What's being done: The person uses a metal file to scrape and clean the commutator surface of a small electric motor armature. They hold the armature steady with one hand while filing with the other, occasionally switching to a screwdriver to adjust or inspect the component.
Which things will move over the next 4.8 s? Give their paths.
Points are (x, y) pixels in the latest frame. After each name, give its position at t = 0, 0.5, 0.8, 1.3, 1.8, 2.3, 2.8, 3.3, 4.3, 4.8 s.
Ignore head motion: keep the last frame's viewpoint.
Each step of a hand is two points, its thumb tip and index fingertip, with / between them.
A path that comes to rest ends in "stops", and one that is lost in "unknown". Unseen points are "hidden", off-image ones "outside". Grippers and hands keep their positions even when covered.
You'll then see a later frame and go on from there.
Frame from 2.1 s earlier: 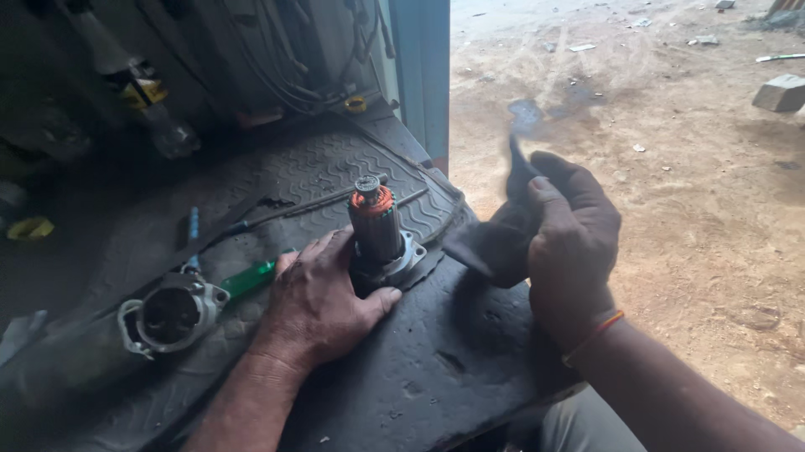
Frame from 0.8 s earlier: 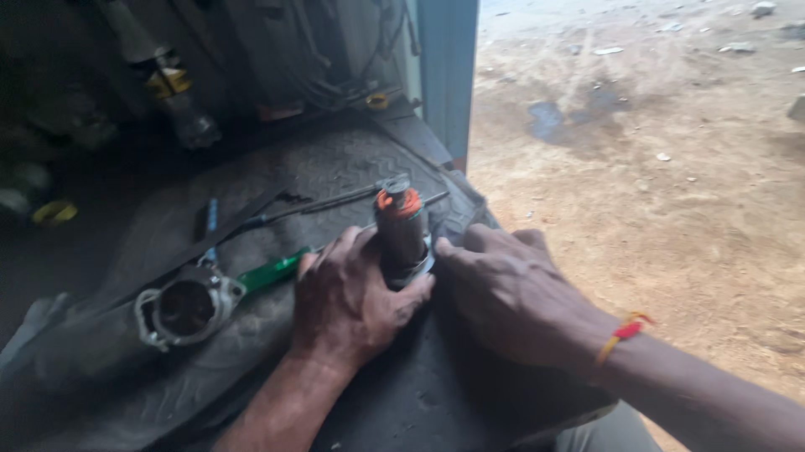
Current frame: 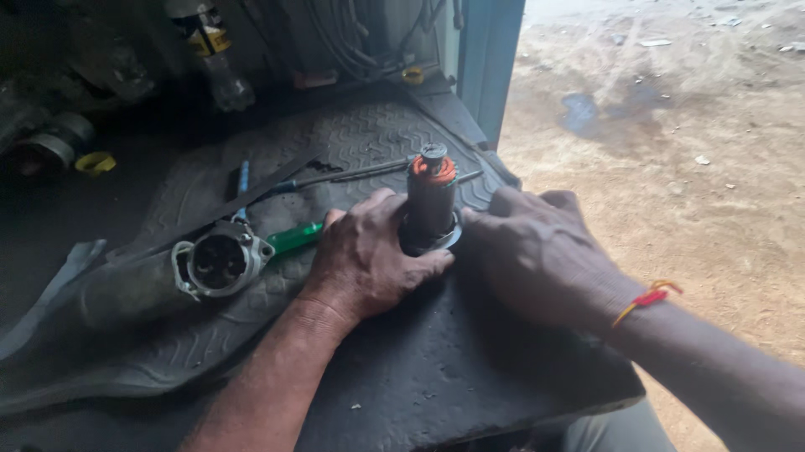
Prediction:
dark cloth rag: (470, 245) (471, 238) (540, 232) (469, 228) (514, 241) (473, 223) (444, 281) (569, 246) (424, 261) (437, 256)
left hand: (449, 257)/(427, 213) (446, 260)/(421, 211) (446, 258)/(423, 210) (444, 258)/(424, 211) (439, 257)/(421, 209) (453, 238)/(432, 211) (463, 238)/(429, 221) (444, 238)/(424, 181) (437, 265)/(439, 202) (440, 265)/(443, 201)
right hand: (488, 250)/(461, 231) (490, 245)/(474, 240) (549, 220)/(530, 215) (492, 235)/(475, 219) (502, 227)/(490, 222) (470, 271)/(473, 229) (442, 325)/(440, 295) (562, 193)/(559, 179) (458, 278)/(426, 249) (461, 275)/(425, 250)

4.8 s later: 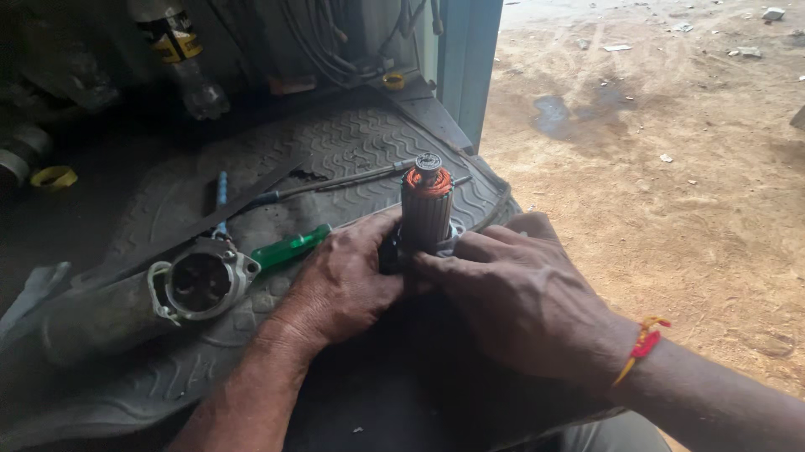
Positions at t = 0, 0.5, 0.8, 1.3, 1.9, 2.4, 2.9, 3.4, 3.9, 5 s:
motor armature with copper windings and metal end cap: (426, 213) (427, 216) (426, 213) (415, 198) (424, 202) (423, 212) (420, 205) (425, 208) stops
dark cloth rag: (428, 271) (504, 274) (516, 270) (521, 253) (478, 244) (470, 247) (465, 257) (517, 262) (543, 261) (476, 245)
left hand: (430, 280)/(431, 213) (449, 278)/(419, 193) (455, 269)/(432, 186) (445, 238)/(439, 188) (456, 252)/(449, 174) (452, 267)/(434, 191) (447, 261)/(425, 202) (435, 253)/(436, 201) (443, 258)/(436, 189) (439, 258)/(442, 207)
right hand: (453, 291)/(415, 266) (513, 254)/(503, 244) (519, 246)/(516, 239) (523, 241)/(509, 228) (459, 231)/(461, 226) (463, 225)/(464, 224) (473, 252)/(461, 244) (524, 227)/(500, 220) (568, 204)/(543, 191) (461, 216)/(464, 211)

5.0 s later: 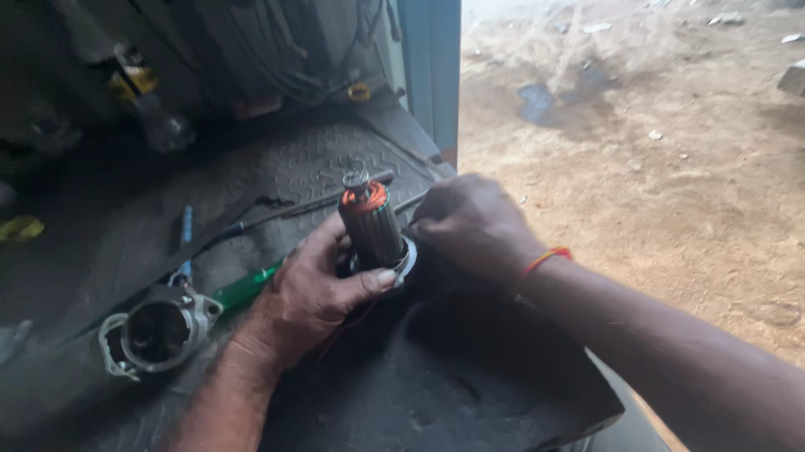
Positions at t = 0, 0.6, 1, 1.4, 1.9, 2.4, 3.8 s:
dark cloth rag: (434, 257) (426, 220) (417, 251) (425, 262) (414, 274) (442, 274) (414, 264)
left hand: (389, 279)/(391, 224) (382, 275)/(382, 219) (402, 297)/(381, 219) (402, 291)/(381, 221) (404, 290)/(378, 225) (406, 290)/(375, 219) (401, 281)/(350, 205)
right hand: (415, 230)/(419, 224) (406, 207)/(411, 201) (400, 224)/(395, 218) (408, 227)/(415, 230) (415, 278)/(413, 271) (434, 247)/(415, 237) (433, 282)/(405, 251)

